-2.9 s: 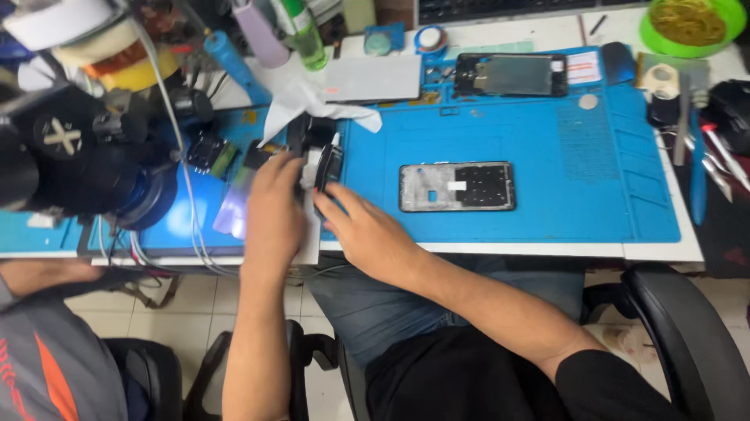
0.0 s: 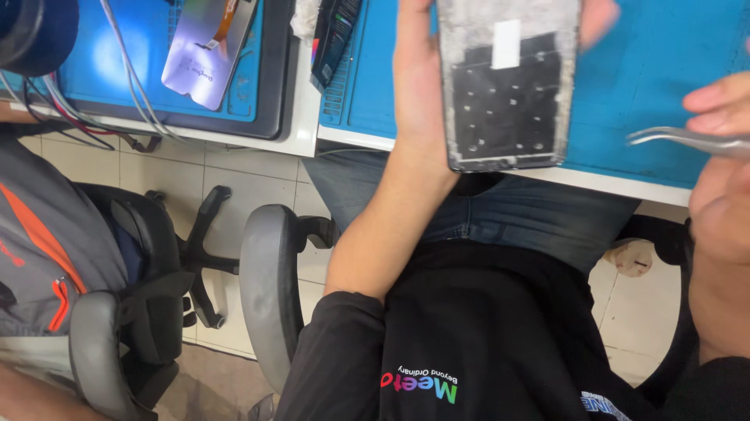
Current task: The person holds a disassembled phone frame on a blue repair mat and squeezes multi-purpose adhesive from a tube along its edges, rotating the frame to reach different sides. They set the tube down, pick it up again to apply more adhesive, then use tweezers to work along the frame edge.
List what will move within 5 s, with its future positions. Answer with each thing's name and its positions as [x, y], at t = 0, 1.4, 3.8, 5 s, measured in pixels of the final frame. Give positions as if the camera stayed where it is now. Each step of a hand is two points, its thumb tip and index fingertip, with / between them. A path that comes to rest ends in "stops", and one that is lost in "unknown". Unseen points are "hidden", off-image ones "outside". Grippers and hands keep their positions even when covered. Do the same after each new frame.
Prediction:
grey and black phone frame: [507, 64] [549, 50] [580, 61] [605, 69]
curved metal tweezers: [709, 143] [573, 202] hidden [671, 185]
left hand: outside outside outside outside/[655, 9]
right hand: [737, 171]/[705, 131] [545, 201]/[554, 199] unknown

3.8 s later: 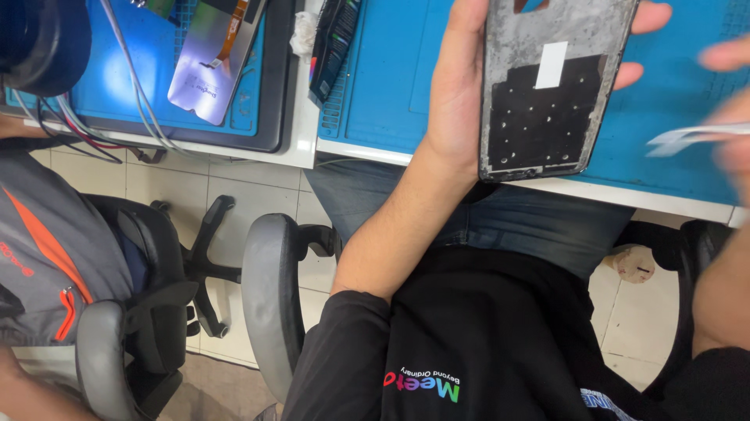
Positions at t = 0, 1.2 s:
grey and black phone frame: [551, 76] [575, 83]
left hand: outside [506, 8]/[621, 28]

